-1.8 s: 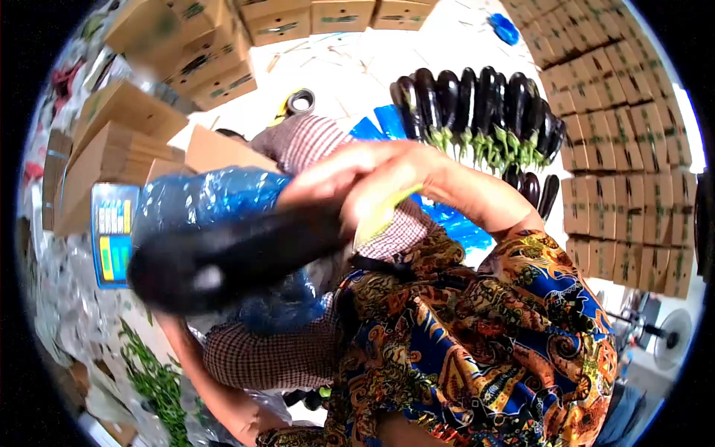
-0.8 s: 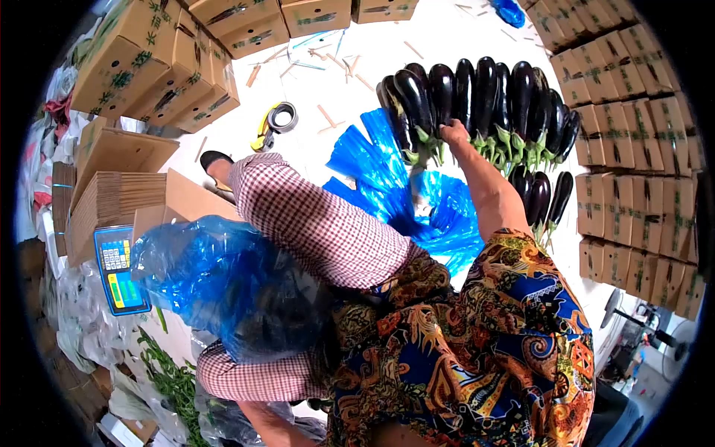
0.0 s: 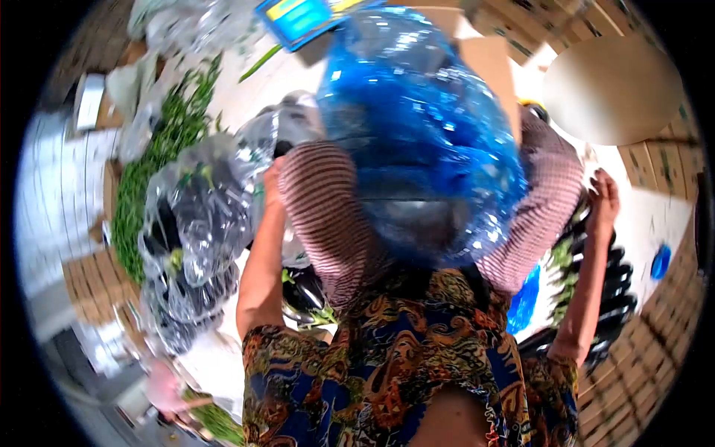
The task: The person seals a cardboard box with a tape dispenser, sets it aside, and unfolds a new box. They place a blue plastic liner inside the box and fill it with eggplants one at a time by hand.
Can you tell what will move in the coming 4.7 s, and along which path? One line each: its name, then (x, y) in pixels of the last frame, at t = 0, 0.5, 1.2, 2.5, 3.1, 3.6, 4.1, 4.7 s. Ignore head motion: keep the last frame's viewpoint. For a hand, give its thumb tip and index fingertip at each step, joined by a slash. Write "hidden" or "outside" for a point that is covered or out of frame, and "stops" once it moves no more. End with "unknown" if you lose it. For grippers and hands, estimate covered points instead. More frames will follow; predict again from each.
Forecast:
blue plastic liner: (422, 140) (422, 140) (422, 140) (442, 86) (439, 103) (431, 127) (436, 123) (444, 118)
long curved eggplant: hidden (284, 162) (304, 173) (292, 152) stops
left hand: (291, 161)/(295, 161) (288, 172)/(279, 170) (325, 181)/(312, 189) outside outside (380, 38)/(372, 31) (396, 226)/(447, 164) (396, 219)/(427, 180)
right hand: (599, 180)/(597, 173) (366, 129)/(358, 117) (462, 50)/(466, 40) outside/(499, 4) (520, 12)/(525, 18) (525, 41)/(523, 51) (544, 79)/(541, 87) (569, 122)/(560, 133)

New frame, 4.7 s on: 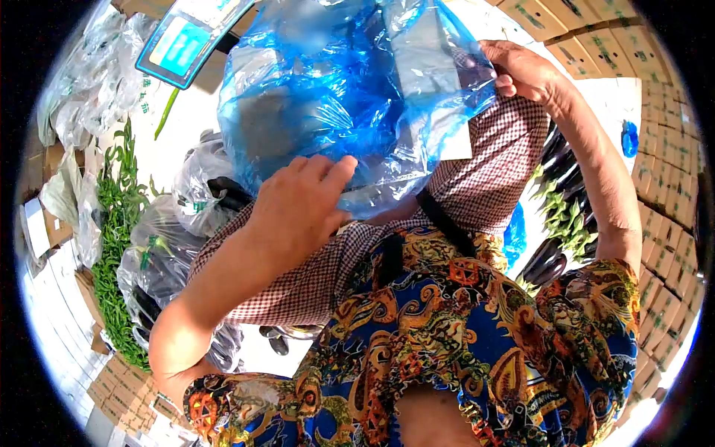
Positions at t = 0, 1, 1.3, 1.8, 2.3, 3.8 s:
blue plastic liner: (346, 95) (308, 108) (323, 115) (325, 116) (326, 107) (312, 103)
open cardboard box: (352, 106) (319, 116) (331, 126) (337, 131) (339, 125) (331, 110)
long curved eggplant: (228, 192) (228, 192) (228, 192) (228, 192) (228, 192) (220, 225)
left hand: (338, 213)/(351, 163) (339, 208)/(341, 195) (357, 232)/(366, 217) (357, 231)/(367, 216) (340, 208)/(354, 168) (221, 257)/(240, 244)
right hand: (475, 45)/(471, 59) (441, 98)/(429, 92) (456, 103)/(454, 98) (461, 39)/(458, 36) (386, 65)/(404, 49) (299, 107)/(308, 91)

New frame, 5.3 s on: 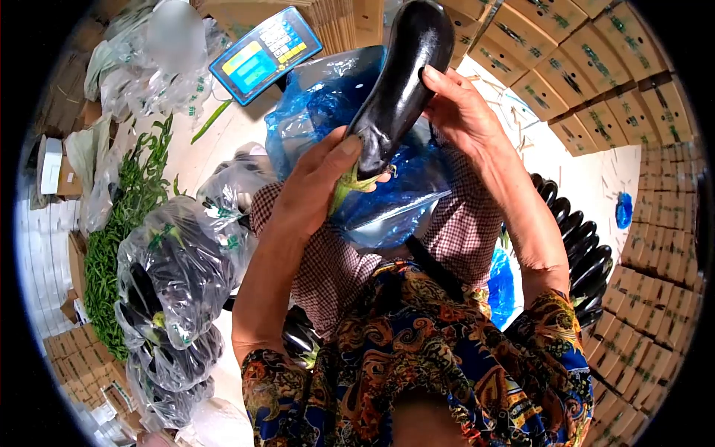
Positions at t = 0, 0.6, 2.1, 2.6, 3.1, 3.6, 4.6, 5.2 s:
long curved eggplant: (400, 92) (448, 93) (417, 109) (389, 120) (375, 106) (314, 144) (244, 352) (240, 347)
left hand: (347, 133)/(373, 136) (385, 160)/(376, 130) (391, 196)/(397, 168) (400, 187)/(402, 176) (388, 142)/(388, 137) (301, 187)/(324, 170) (252, 369)/(258, 361) (263, 239)/(263, 232)
right hand: (427, 73)/(410, 66) (504, 77)/(477, 54) (443, 82)/(426, 63) (390, 80)/(380, 90) (368, 91)/(364, 100) (360, 131)/(357, 139) (385, 209)/(379, 201) (358, 183)/(356, 173)

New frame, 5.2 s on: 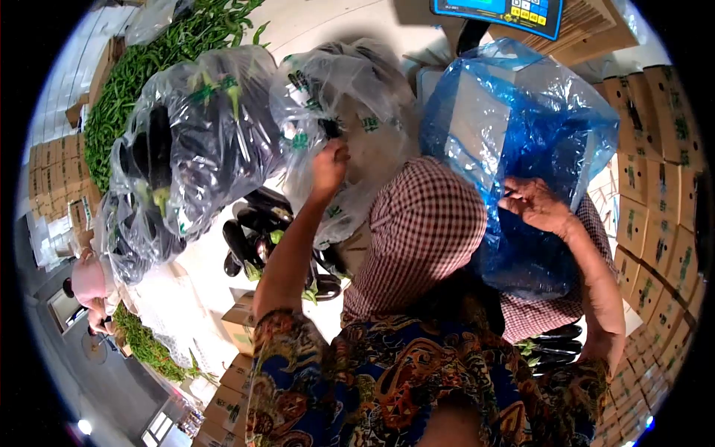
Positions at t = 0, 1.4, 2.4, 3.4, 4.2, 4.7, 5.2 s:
plump purple eggplant: (331, 131) (264, 195) (134, 145) stops
slender dark eggplant: hidden (322, 130) (322, 130) (344, 123) (599, 158) (536, 193) (523, 199)
clear plastic bag with green print: (346, 129) (346, 129) (346, 129) (346, 129) (346, 129) (354, 119) (362, 120)
left hand: (340, 155)/(344, 146) (268, 230)/(258, 208) (141, 158)/(118, 157) (337, 133)/(351, 142) (356, 120)/(354, 117) (325, 81)/(318, 77) (341, 89)/(324, 83)
right hand: (504, 203)/(503, 188) (515, 194)/(512, 179) (517, 187)/(516, 184) (510, 177)/(509, 159) (616, 174)/(587, 149) (508, 149)/(517, 146) (511, 178)/(512, 167)

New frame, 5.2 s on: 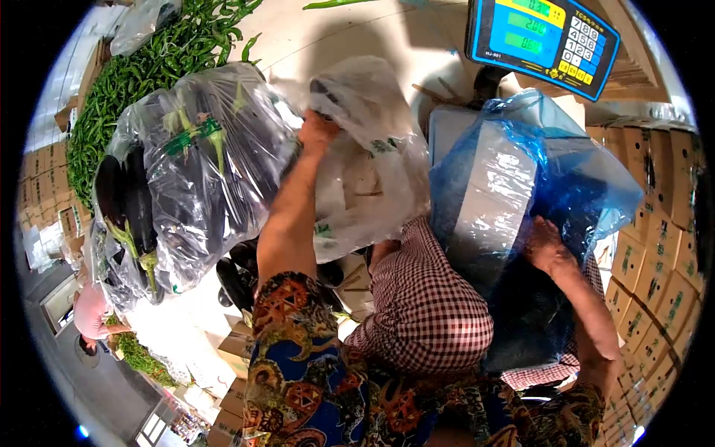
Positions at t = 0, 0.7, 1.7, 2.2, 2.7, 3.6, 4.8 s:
thick dark eggplant: (327, 101) (331, 141) (327, 214) (322, 238) (311, 205) (273, 239) (346, 195)
clear plastic bag with green print: (363, 156) (316, 217) (273, 272) (270, 302) (288, 265) (317, 235) (364, 362)
left hand: (340, 122)/(322, 113) (334, 210)/(294, 163) (255, 297)/(227, 253) (193, 304)/(190, 296) (269, 253)/(274, 244) (241, 289)/(198, 229) (163, 258)/(240, 224)
right hand: (521, 241)/(523, 226) (397, 168)/(404, 143) (356, 275)/(353, 174) (371, 315)/(370, 222) (394, 303)/(377, 203) (415, 200)/(410, 171) (456, 321)/(399, 228)

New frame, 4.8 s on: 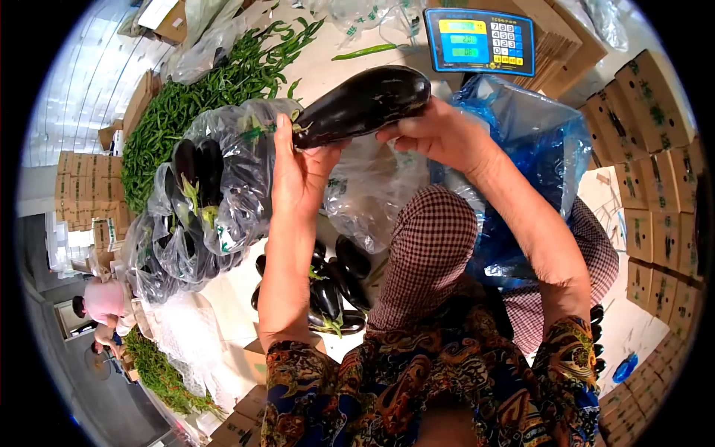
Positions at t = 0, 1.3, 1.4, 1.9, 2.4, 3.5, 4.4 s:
blue plastic liner: (527, 179) (527, 179) (527, 179) (527, 179) (527, 179) (513, 183) (497, 198)
open cardboard box: (525, 190) (525, 190) (525, 190) (525, 190) (525, 190) (512, 188) (497, 207)
thick dark eggplant: (363, 105) (505, 212) (506, 213) (500, 190) (503, 176) (498, 179) hidden
clear plastic bag with green print: (374, 184) (370, 116) outside outside hidden hidden hidden
left hand: (280, 117)/(317, 116) (339, 55)/(336, 52) outside (372, 22)/(369, 15) (378, 196)/(377, 189) (440, 131)/(454, 140) (429, 157)/(429, 157)
right hand: (402, 109)/(380, 97) (501, 180)/(508, 196) (501, 177)/(508, 190) (511, 154)/(511, 174) (506, 161)/(513, 168) (580, 125)/(592, 130) (545, 32)/(549, 21)

